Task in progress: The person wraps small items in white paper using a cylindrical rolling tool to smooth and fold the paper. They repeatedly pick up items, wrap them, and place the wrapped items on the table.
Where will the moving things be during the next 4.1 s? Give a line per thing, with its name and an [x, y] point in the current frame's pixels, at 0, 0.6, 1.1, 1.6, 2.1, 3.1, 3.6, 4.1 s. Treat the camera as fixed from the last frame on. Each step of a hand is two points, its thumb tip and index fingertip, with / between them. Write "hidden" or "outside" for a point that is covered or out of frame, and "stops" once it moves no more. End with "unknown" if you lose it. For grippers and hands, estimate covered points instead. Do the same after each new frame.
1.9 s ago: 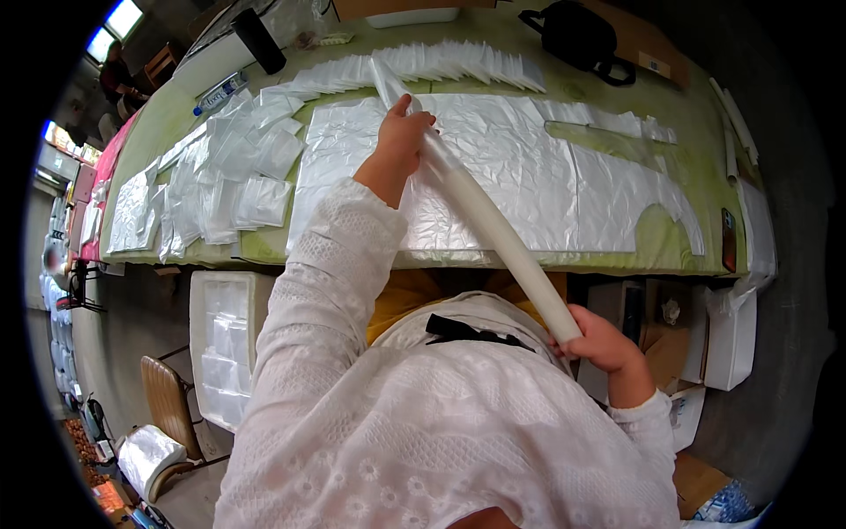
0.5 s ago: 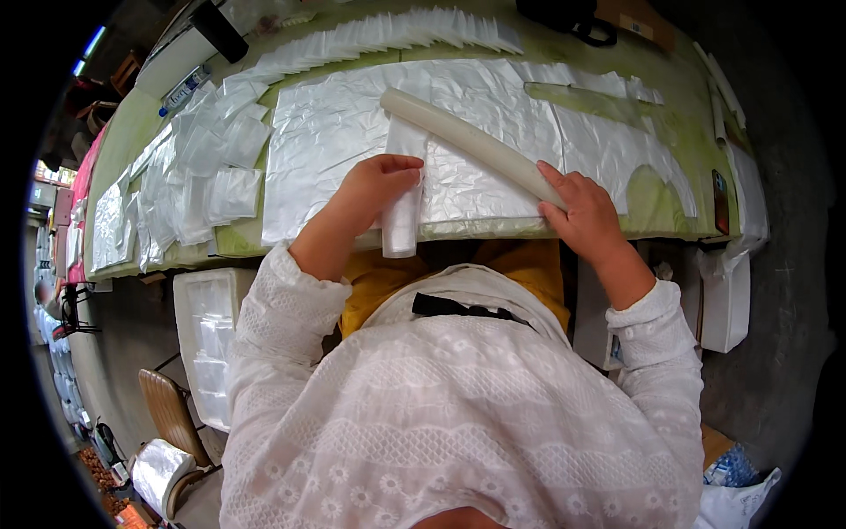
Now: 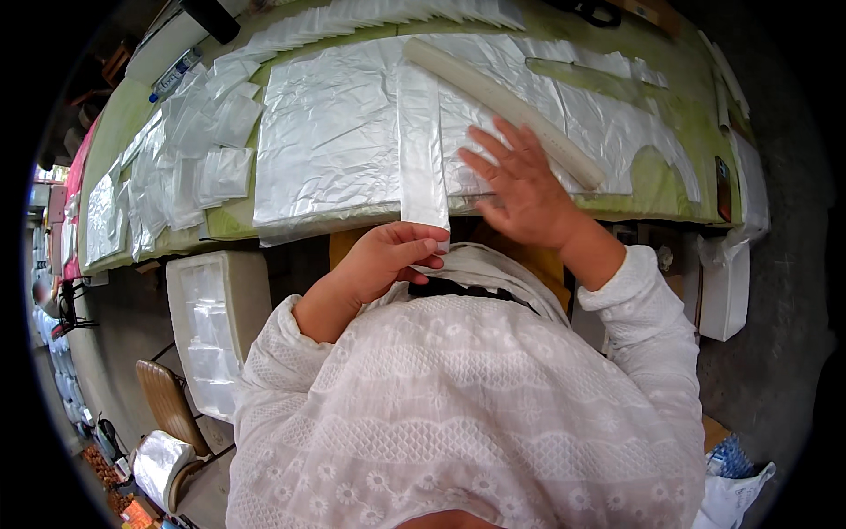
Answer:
thin white plastic bag: [422, 159] [433, 165] [416, 139] [416, 165] [441, 186] [442, 162] [431, 164] [277, 190]
left hand: [432, 243]/[442, 236] [419, 222]/[434, 179] [420, 170]/[388, 118] [446, 214]/[417, 154] [413, 225]/[434, 189] [438, 184]/[438, 140] [420, 255]/[404, 215] [265, 203]/[254, 170]
right hand: [486, 199]/[461, 154] [459, 204]/[449, 192] [440, 138]/[448, 148] [449, 186]/[450, 160] [475, 205]/[454, 189] [456, 160]/[461, 155] [448, 174]/[443, 146] [461, 249]/[448, 236]

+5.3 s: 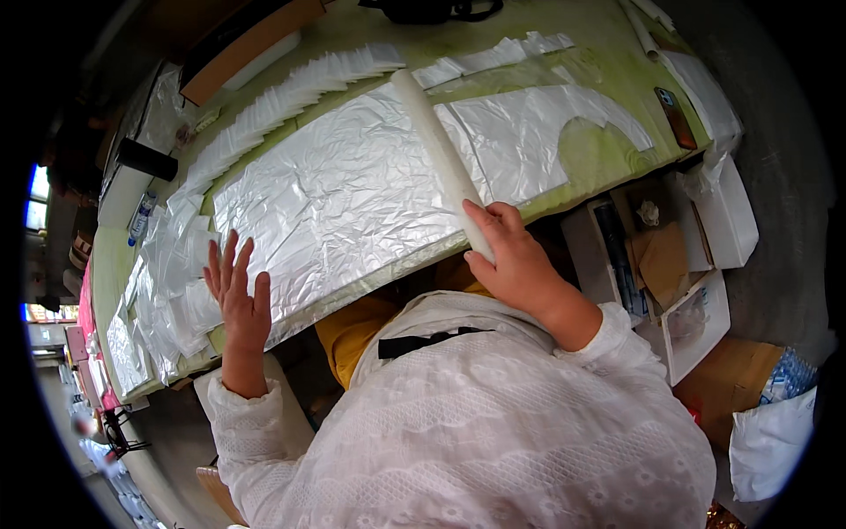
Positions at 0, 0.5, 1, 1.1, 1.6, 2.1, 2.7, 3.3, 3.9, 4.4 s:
white cylindrical rolling tube: [446, 159] [441, 173] [437, 182] [437, 182] [437, 182] [437, 182] [437, 182] [437, 182] [417, 181] [422, 185]
thin white plastic bag: [397, 172] [397, 172] [439, 145] [439, 145] [440, 147] [469, 154] [464, 127] [380, 186] [355, 188] [374, 184]
left hand: [264, 271]/[253, 241] [521, 188]/[525, 152] [517, 174]/[510, 174] [517, 172]/[510, 174] [507, 156]/[502, 162] [506, 107]/[491, 110] [454, 73]/[429, 58] [355, 192]/[349, 162] [415, 232]/[399, 186] [413, 217]/[403, 163]
right hand: [473, 257]/[470, 203] [498, 264]/[498, 226] [543, 257]/[542, 238] [554, 240]/[555, 220] [538, 183]/[533, 170] [524, 154]/[500, 125] [524, 142]/[518, 127] [536, 135]/[533, 123] [462, 275]/[449, 259] [455, 286]/[438, 273]

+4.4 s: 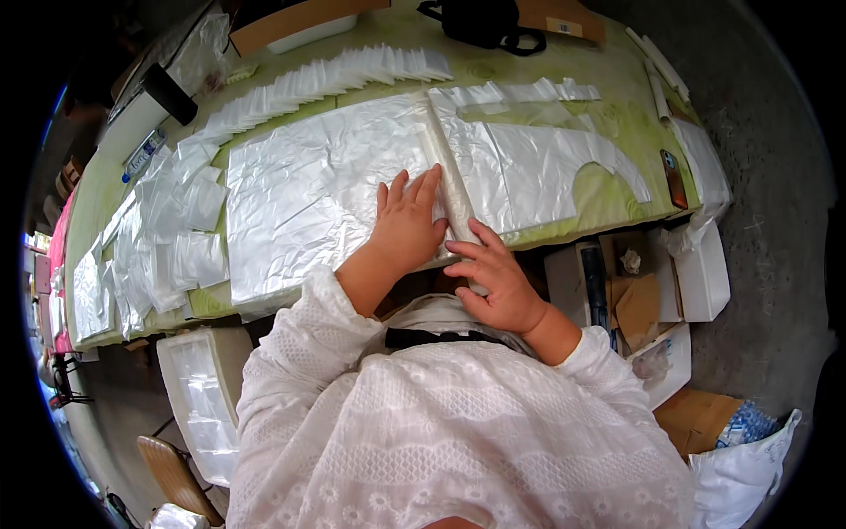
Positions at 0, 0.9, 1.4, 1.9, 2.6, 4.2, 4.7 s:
white cylindrical rolling tube: [453, 189] [383, 206] [374, 205] [294, 221] [247, 236] [419, 253] [413, 204]
thin white plastic bag: [403, 179] [376, 182] [366, 179] [292, 198] [246, 215] [303, 157] [360, 226]
left hand: [430, 219]/[435, 166] [399, 237]/[388, 188] [379, 204]/[392, 178] [306, 230]/[291, 207] [252, 237]/[229, 204] [306, 139]/[292, 131] [369, 221]/[370, 209]
right hand: [463, 290]/[451, 274] [426, 147]/[442, 114] [368, 253]/[351, 235] [440, 290]/[427, 284] [446, 297]/[438, 293] [508, 341]/[499, 316] [490, 254]/[481, 205]

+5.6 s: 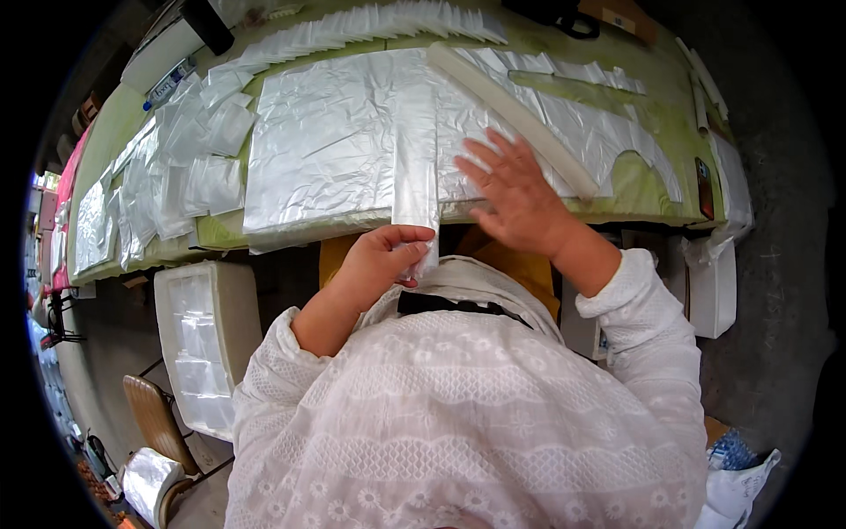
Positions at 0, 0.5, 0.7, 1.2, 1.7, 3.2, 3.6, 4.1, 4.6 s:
thin white plastic bag: [415, 179] [422, 178] [422, 150] [404, 140] [443, 176] [439, 177] [437, 160] [437, 164] [402, 241]
left hand: [422, 247]/[429, 238] [381, 213]/[401, 179] [407, 196]/[401, 158] [439, 202]/[419, 139] [436, 246]/[454, 189] [418, 202]/[417, 190] [419, 176]/[408, 176] [432, 199]/[433, 160] [402, 241]/[379, 219]
right hand: [482, 208]/[465, 160] [447, 203]/[433, 193] [438, 180]/[437, 180] [425, 157]/[436, 157] [466, 204]/[467, 185] [461, 197]/[460, 191] [457, 171]/[467, 177] [457, 163]/[446, 137] [439, 250]/[441, 196]

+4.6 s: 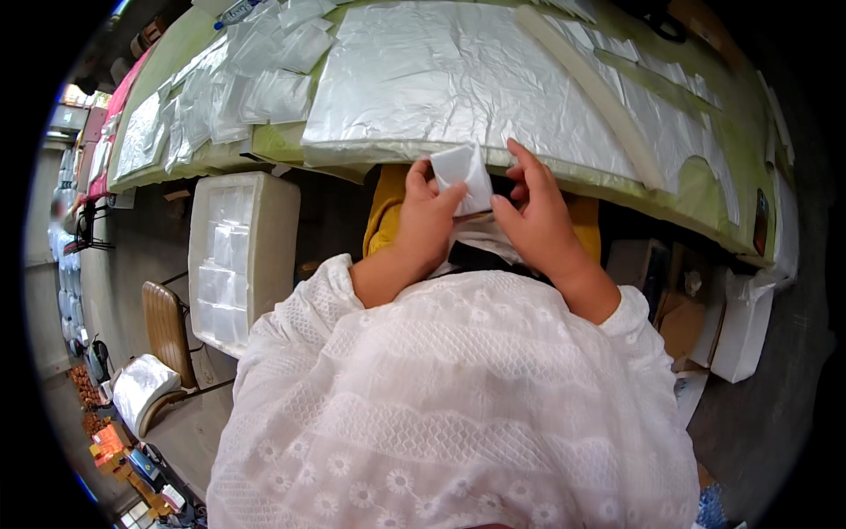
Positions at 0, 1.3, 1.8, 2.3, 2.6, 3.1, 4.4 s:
white cylindrical rolling tube: [599, 90] [599, 90] [587, 80] [585, 112] [581, 122] stops
thin white plastic bag: [461, 180] [287, 102] [279, 104] [281, 88] stops
thin white plastic bag: [516, 90] [516, 90] [516, 90] [516, 90] [516, 90] [578, 116] [555, 106]
left hand: [460, 184]/[440, 160] [309, 111]/[316, 95] [300, 104]/[308, 85] [343, 90]/[350, 68] [541, 101]/[559, 79] [641, 176]/[641, 166] [585, 47]/[571, 41]
right hand: [496, 199]/[508, 145] [453, 173]/[436, 149] [597, 167]/[597, 138] [587, 213]/[596, 172] [591, 217]/[610, 180] [626, 222]/[632, 209] [693, 154]/[713, 143]

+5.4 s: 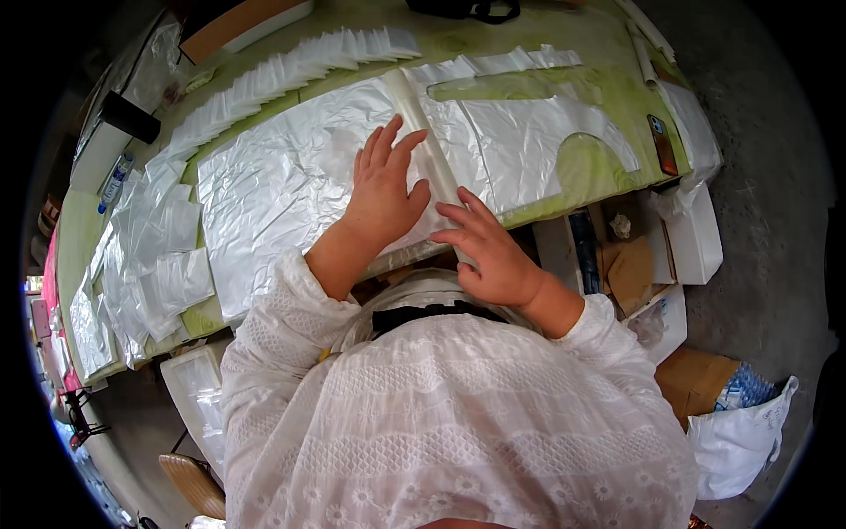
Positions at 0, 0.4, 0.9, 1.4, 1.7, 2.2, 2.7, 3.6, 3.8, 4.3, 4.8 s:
white cylindrical rolling tube: [435, 167] [420, 180] [413, 174] [352, 201] [352, 201] [327, 213] [240, 244] [255, 220] [305, 205] [342, 199] [464, 193]
thin white plastic bag: [377, 172] [396, 169] [392, 164] [342, 177] [346, 174] [327, 181] [235, 217] [241, 184] [285, 159] [298, 136] [308, 171]
left hand: [428, 185]/[429, 138] [435, 185]/[422, 163] [431, 179]/[429, 144] [366, 215]/[363, 186] [352, 215]/[342, 188] [323, 214]/[321, 203] [245, 265]/[235, 223] [254, 222]/[232, 198] [292, 189]/[274, 163] [332, 170]/[286, 137] [317, 199]/[310, 172]
right hand: [465, 261]/[436, 236] [458, 255]/[446, 220] [439, 267]/[423, 244] [394, 142]/[390, 110] [364, 135]/[366, 96] [352, 270]/[337, 263] [371, 190]/[351, 160] [434, 233]/[422, 200] [361, 284]/[345, 254] [395, 301]/[384, 261] [540, 294]/[533, 258]

